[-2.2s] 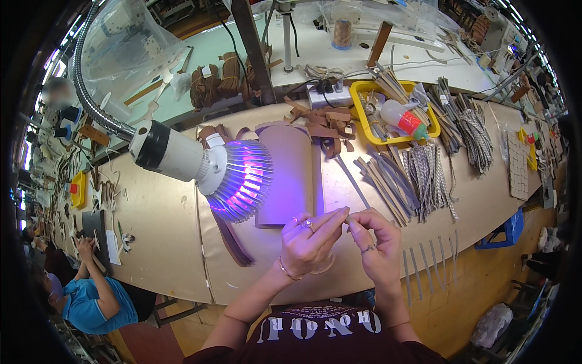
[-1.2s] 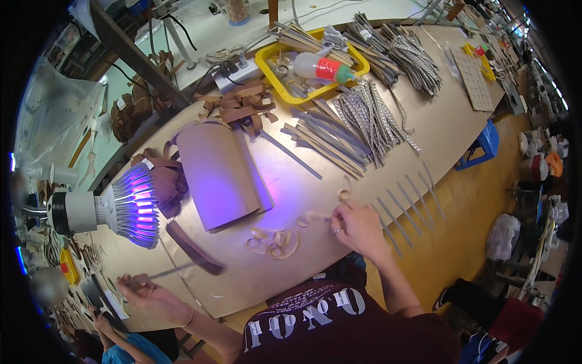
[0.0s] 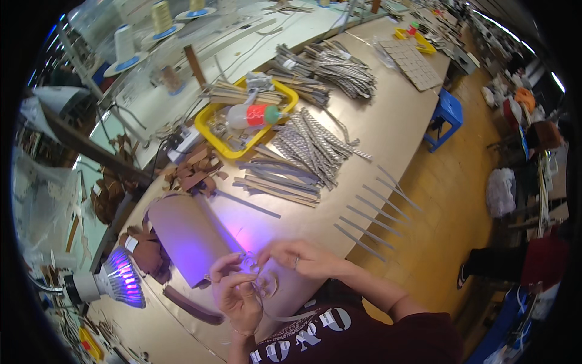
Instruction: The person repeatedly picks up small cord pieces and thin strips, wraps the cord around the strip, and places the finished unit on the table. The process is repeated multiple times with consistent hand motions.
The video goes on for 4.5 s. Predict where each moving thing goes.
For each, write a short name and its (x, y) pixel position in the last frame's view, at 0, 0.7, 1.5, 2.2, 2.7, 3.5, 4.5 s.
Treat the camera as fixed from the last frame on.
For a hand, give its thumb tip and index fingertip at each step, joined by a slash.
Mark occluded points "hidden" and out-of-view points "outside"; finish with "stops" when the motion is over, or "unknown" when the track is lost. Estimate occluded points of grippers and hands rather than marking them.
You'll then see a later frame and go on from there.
thin gray adhesive strip: (277, 318) (290, 307) (402, 172) (400, 169) (396, 178) stops
left hand: (248, 280)/(247, 276) (274, 291)/(271, 282) (270, 269)/(259, 255) (295, 283)/(290, 270) (286, 280)/(282, 268) stops
right hand: (270, 260)/(268, 259) (281, 291)/(259, 292) (389, 158)/(393, 166) (391, 166)/(405, 169) (401, 179)/(408, 178) (397, 173)/(404, 182) (395, 172)/(411, 170)

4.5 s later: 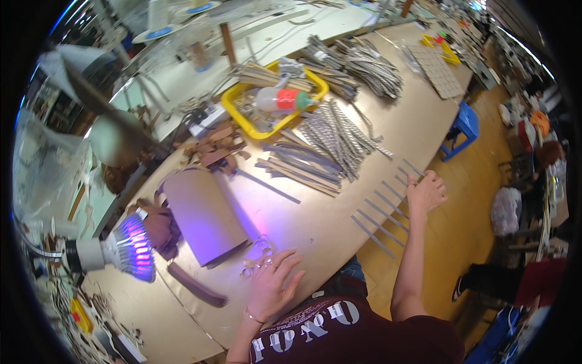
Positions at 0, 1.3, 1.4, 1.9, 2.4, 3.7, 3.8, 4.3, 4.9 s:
thin gray adhesive strip: (268, 187) (278, 205) (276, 214) (247, 209) (247, 215) (195, 333) (259, 245) (312, 291) (421, 163)
left hand: (300, 274)/(298, 260) (267, 218)/(264, 205) (265, 219)/(259, 206) (253, 230)/(246, 220) (257, 237)/(253, 224) (189, 355)/(186, 350) (248, 303)/(238, 306) (308, 305)/(306, 303) (301, 286)/(302, 273)
right hand: (412, 176)/(427, 176) (282, 213)/(284, 208) (285, 218)/(286, 213) (266, 234)/(265, 230) (263, 235)/(262, 229) (291, 252)/(291, 246) (297, 233)/(294, 222) (314, 288)/(307, 289) (413, 152)/(419, 162)

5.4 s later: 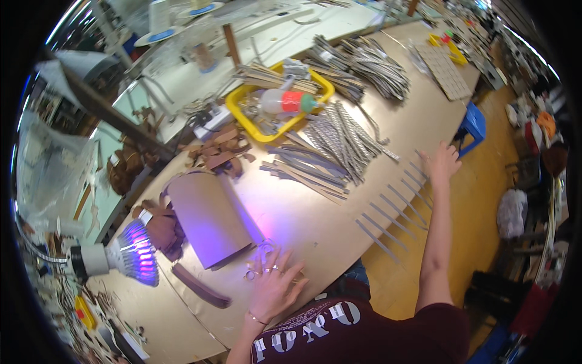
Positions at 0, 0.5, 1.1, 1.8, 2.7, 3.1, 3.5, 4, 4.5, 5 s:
thin gray adhesive strip: hidden (303, 156) (258, 243) (250, 240) (255, 242) (255, 242) (256, 243) (269, 247) (270, 256) (457, 154)
left hand: (304, 281)/(301, 266) (300, 278)/(297, 265) (254, 242)/(246, 225) (276, 250)/(272, 243) (279, 253)/(275, 244) (278, 255)/(274, 245) (277, 255)/(272, 245) (272, 253)/(274, 247) (245, 250)/(254, 249) (232, 249)/(240, 248)
right hand: (422, 151)/(440, 149) (307, 159)/(311, 155) (290, 243)/(291, 239) (286, 253)/(284, 250) (290, 253)/(286, 251) (289, 253)/(287, 252) (288, 255)/(286, 253) (285, 262)/(287, 256) (277, 279)/(262, 274) (454, 154)/(447, 150)

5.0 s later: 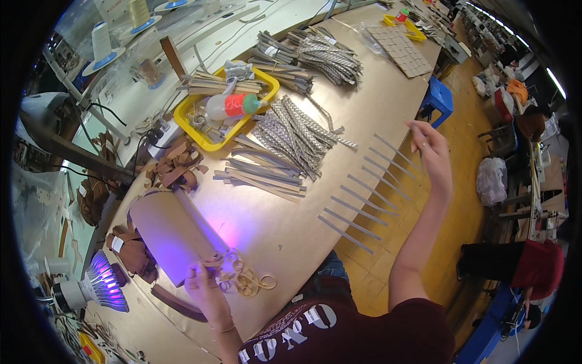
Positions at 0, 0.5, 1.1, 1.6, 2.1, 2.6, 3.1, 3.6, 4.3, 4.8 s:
thin gray adhesive strip: (418, 133) (412, 135) (398, 142) stops
thin gray adhesive strip: hidden hidden (274, 158) (253, 234) (243, 230) (253, 233) (267, 239) (264, 244) (303, 203) (301, 215)
left hand: (198, 265)/(205, 262) (245, 268)/(251, 268) (236, 280)/(235, 274) (228, 255)/(221, 240) (231, 258)/(216, 245) (240, 259)/(225, 244) (242, 264)/(228, 240) (221, 264)/(223, 251) (209, 289)/(198, 291) (266, 249)/(263, 239)
right hand: (416, 133)/(408, 130) (385, 131)/(405, 126) (271, 164)/(274, 158) (266, 244)/(268, 244) (250, 268)/(248, 262) (246, 261)/(244, 259) (244, 259)/(242, 254) (253, 269)/(249, 265) (353, 203)/(337, 211) (330, 201)/(328, 179)

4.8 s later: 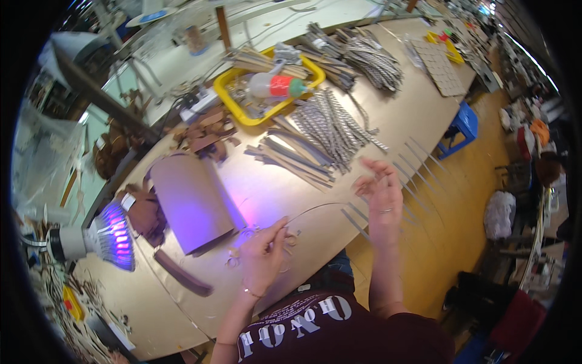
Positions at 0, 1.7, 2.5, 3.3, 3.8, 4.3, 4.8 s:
thin gray adhesive strip: (323, 206) (431, 148) stops
thin gray adhesive strip: hidden (306, 144) (290, 207) (256, 232) stops
left hand: (286, 231)/(285, 221) (305, 266)/(302, 252) (262, 228)/(249, 209) (251, 238)/(245, 229) (252, 234)/(246, 228) (257, 233)/(250, 223) (253, 235)/(254, 229)
right hand: (366, 192)/(366, 171) (307, 144)/(315, 139) (291, 202)/(293, 199) (263, 237)/(258, 232) (261, 233)/(260, 231) (264, 230)/(263, 224) (262, 236)/(260, 229)

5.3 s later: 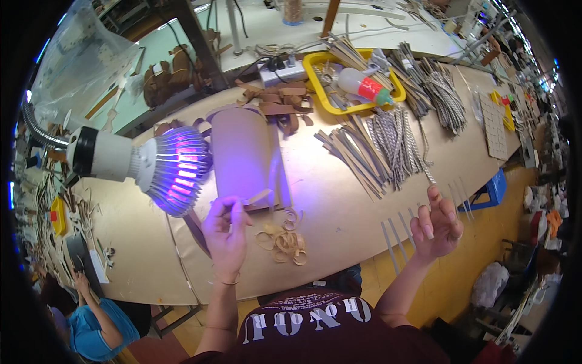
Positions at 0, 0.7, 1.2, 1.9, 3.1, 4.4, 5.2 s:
thin gray adhesive strip: (430, 205) (323, 218) (330, 218) (423, 225) (453, 206) stops
thin gray adhesive strip: hidden hidden hidden hidden hidden (362, 150) (337, 197)
left hand: (243, 206)/(245, 200) (258, 215)/(268, 217) (300, 248)/(301, 253) (288, 240)/(286, 227) (308, 227)/(309, 204) (323, 250)/(327, 239) (312, 212)/(311, 196)
right hand: (451, 221)/(442, 218) (328, 228)/(319, 219) (308, 230)/(297, 223) (417, 223)/(407, 213) (449, 199)/(446, 206) (363, 153)/(373, 150) (349, 205)/(348, 207)

